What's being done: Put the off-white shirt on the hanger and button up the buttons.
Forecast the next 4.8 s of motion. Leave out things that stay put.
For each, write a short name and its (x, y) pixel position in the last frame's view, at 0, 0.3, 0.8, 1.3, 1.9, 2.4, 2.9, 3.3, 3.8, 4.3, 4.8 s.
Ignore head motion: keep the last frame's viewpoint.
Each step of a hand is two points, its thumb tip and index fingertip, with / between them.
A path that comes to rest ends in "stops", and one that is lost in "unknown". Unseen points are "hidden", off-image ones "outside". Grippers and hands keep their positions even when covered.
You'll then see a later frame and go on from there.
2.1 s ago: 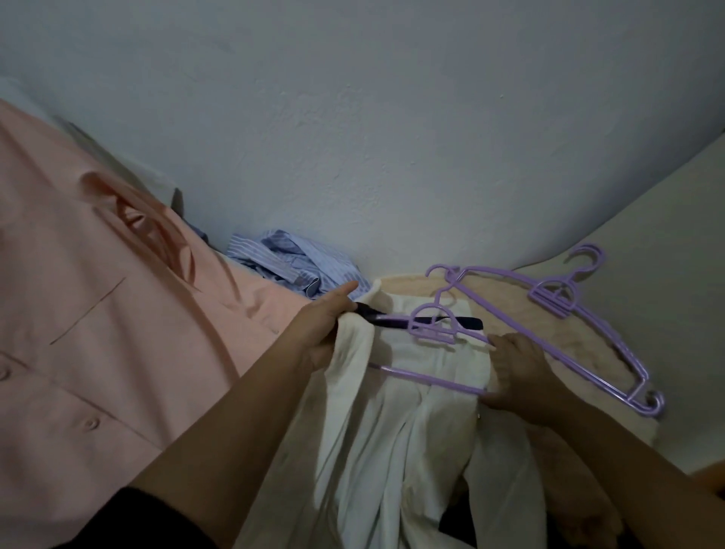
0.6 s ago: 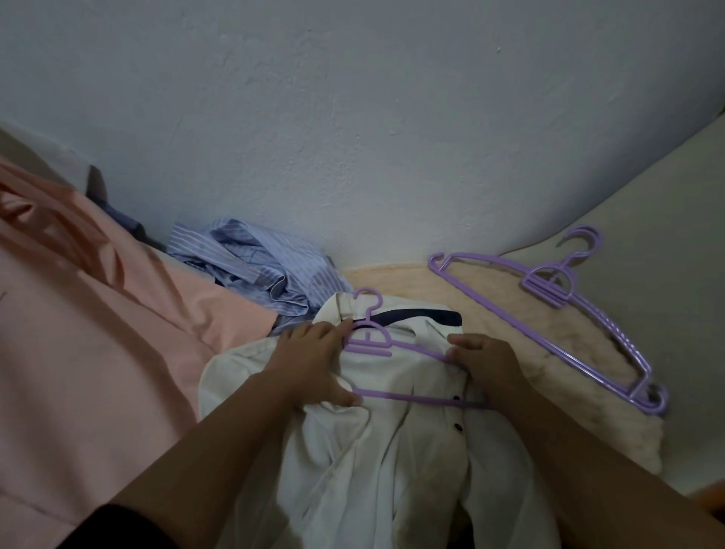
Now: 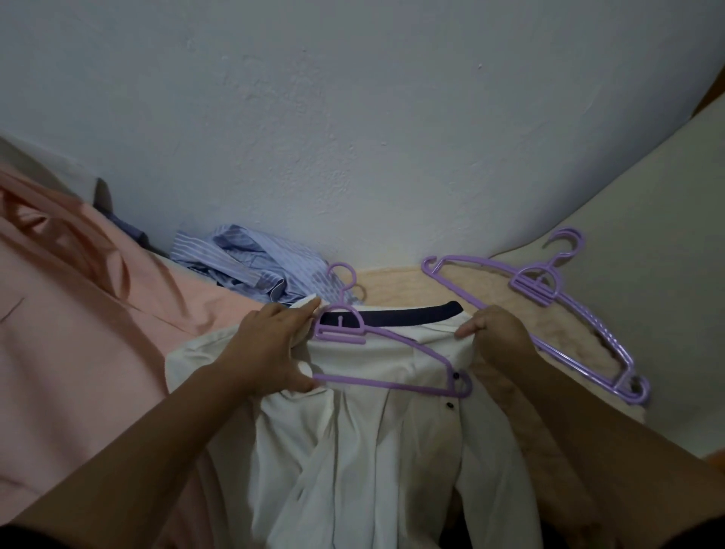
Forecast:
off-white shirt with navy-lined collar: (362, 441) (365, 442) (361, 436) (356, 427) (365, 461) (363, 479) (359, 480) (356, 471) (361, 482) (372, 474) (376, 470)
purple plastic hanger: (341, 342) (334, 335) (328, 336) (354, 310) (355, 339) stops
left hand: (318, 384)/(316, 295) (314, 382)/(303, 291) (301, 382)/(296, 296) (337, 349)/(316, 271) (361, 431)/(348, 407) (340, 421)/(336, 412) (339, 423)/(333, 395) (325, 395)/(288, 364) (346, 443)/(304, 397) (364, 411)/(312, 374) (369, 416)/(327, 370)
right hand: (466, 330)/(458, 323) (463, 319)/(457, 328) (461, 316)/(454, 321) (435, 289)/(410, 284) (396, 419)/(376, 406) (406, 423)/(390, 399) (380, 413)/(378, 398) (386, 392)/(392, 383) (372, 427)/(374, 414) (376, 400)/(387, 388) (375, 397)/(389, 388)

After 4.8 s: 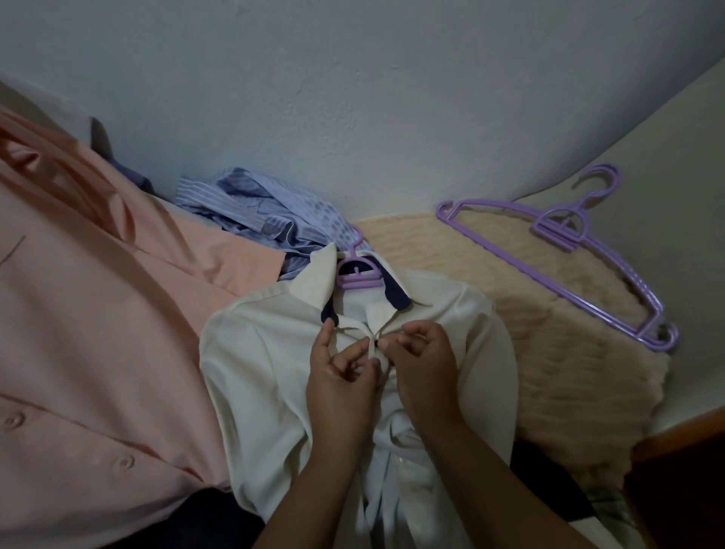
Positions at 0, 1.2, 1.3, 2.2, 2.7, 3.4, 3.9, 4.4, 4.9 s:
off-white shirt with navy-lined collar: (382, 408) (370, 402) (370, 403) (377, 406) (377, 408) (368, 411) stops
left hand: (375, 357)/(332, 313) (359, 307)/(363, 309) (361, 312)/(370, 316) (368, 361)/(330, 338) (367, 345)/(329, 320) (363, 358)/(352, 339) (366, 358)/(351, 343) (364, 361)/(352, 347) (361, 355)/(357, 349)
right hand: (382, 339)/(396, 330) (377, 307)/(363, 294) (379, 306)/(363, 297) (368, 352)/(365, 342) (376, 340)/(388, 332) (385, 344)/(395, 347) (374, 350)/(394, 354) (378, 355)/(384, 358) (374, 365)/(385, 354)

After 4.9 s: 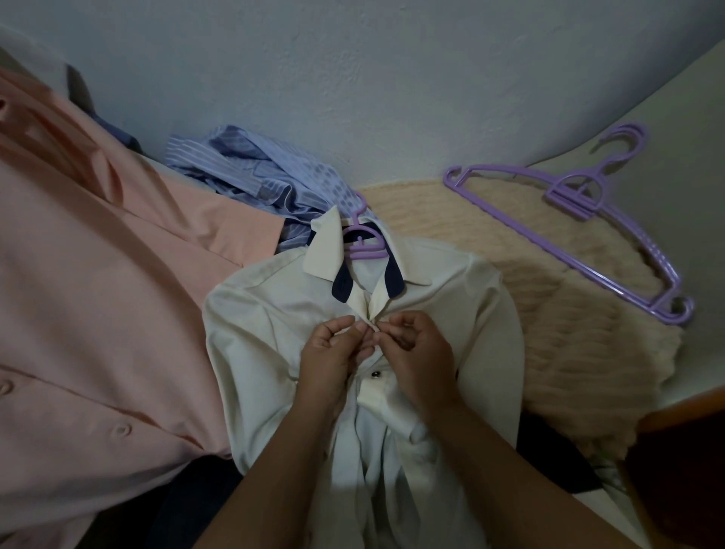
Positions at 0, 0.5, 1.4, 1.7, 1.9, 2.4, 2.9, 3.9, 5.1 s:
off-white shirt with navy-lined collar: (372, 385) (371, 384) (382, 411) (389, 401) (380, 389) (376, 402) (383, 406) (379, 408) (373, 393)
left hand: (363, 326)/(359, 319) (370, 332)/(359, 315) (360, 384)/(359, 356) (374, 361)/(377, 340) (353, 350)/(357, 342) (368, 389)/(342, 361) (379, 394)/(353, 359) (385, 399)/(361, 375) (338, 325)/(317, 294)
right hand: (376, 335)/(389, 324) (386, 320)/(405, 317) (423, 420)/(420, 344) (419, 401)/(414, 327) (399, 385)/(401, 320) (398, 373)/(398, 329) (390, 384)/(411, 353) (392, 386)/(409, 364) (429, 318)/(450, 295)

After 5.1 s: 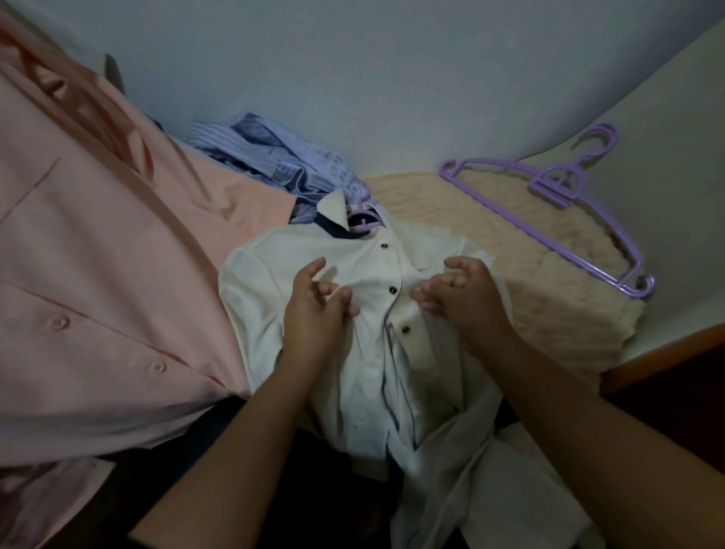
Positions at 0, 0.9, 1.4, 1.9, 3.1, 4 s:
off-white shirt with navy-lined collar: (374, 345) (385, 332) (387, 331) (390, 339) (380, 348) (384, 350)
left hand: (344, 286)/(327, 258) (396, 293)/(387, 263) (380, 301)/(396, 308) (393, 325)/(391, 303) (380, 339)/(385, 319) (387, 337)/(377, 318)
right hand: (423, 282)/(442, 263) (403, 289)/(406, 272) (406, 293)/(407, 282) (400, 321)/(409, 310) (396, 325)/(386, 321) (404, 328)/(387, 323)

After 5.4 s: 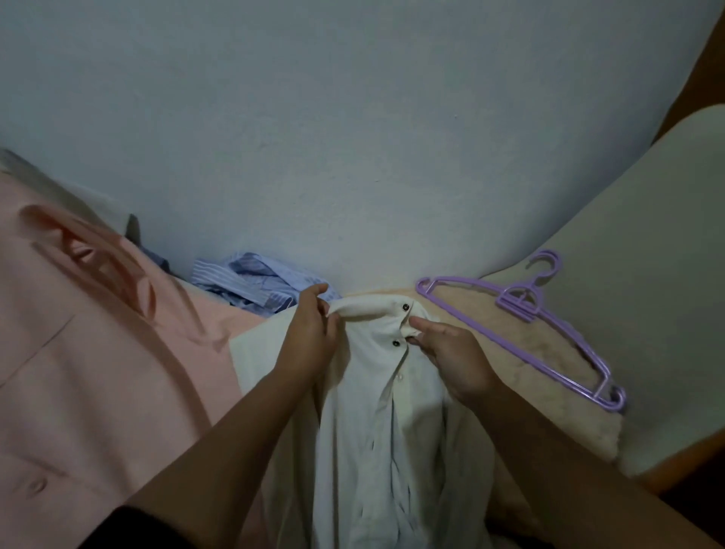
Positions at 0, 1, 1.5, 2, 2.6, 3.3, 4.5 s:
off-white shirt with navy-lined collar: (374, 419) (382, 418) (377, 416) (371, 404) (367, 407) (363, 410) (369, 443)
left hand: (332, 312)/(323, 284) (369, 384)/(362, 369) (378, 387)/(376, 382) (394, 397)/(403, 392) (387, 402)/(396, 409) (401, 425)/(389, 414) (392, 468)/(389, 478)
right hand: (416, 341)/(405, 321) (411, 385)/(416, 356) (398, 387)/(397, 379) (396, 400)/(413, 392) (395, 402)/(398, 401) (397, 407)/(392, 393) (415, 462)/(414, 432)

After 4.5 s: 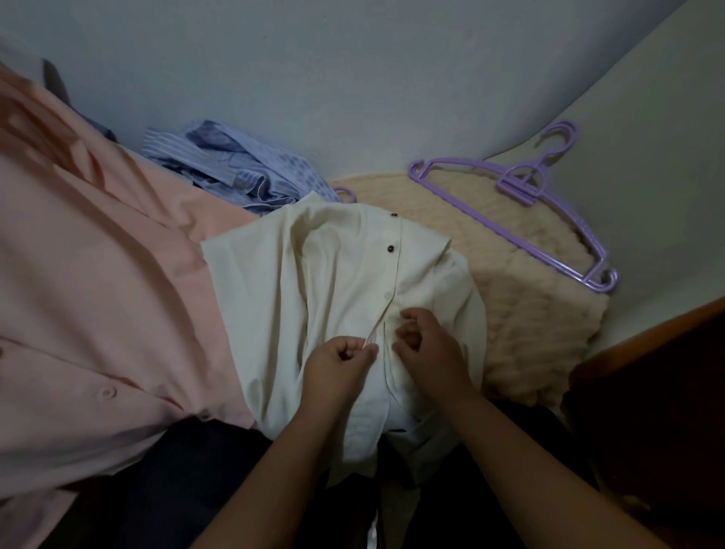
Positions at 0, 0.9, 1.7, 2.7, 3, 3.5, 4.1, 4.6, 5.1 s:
off-white shirt with navy-lined collar: (351, 323) (346, 325) (347, 326) (351, 320) (349, 321) (352, 326) (364, 334) (353, 317) (335, 335)
left hand: (374, 344)/(370, 353) (377, 344)/(386, 352) (386, 347)/(382, 364) (343, 321)/(345, 330) (333, 269)/(337, 278) (366, 337)/(350, 310) (371, 327)/(367, 303) (323, 238)/(311, 200) (283, 296)/(287, 284)
right hand: (397, 339)/(397, 313) (391, 343)/(380, 340) (393, 344)/(396, 332) (384, 327)/(372, 310) (370, 275)/(361, 257) (398, 326)/(388, 303) (402, 308)/(392, 299) (401, 240)/(408, 218) (367, 332)/(359, 321)

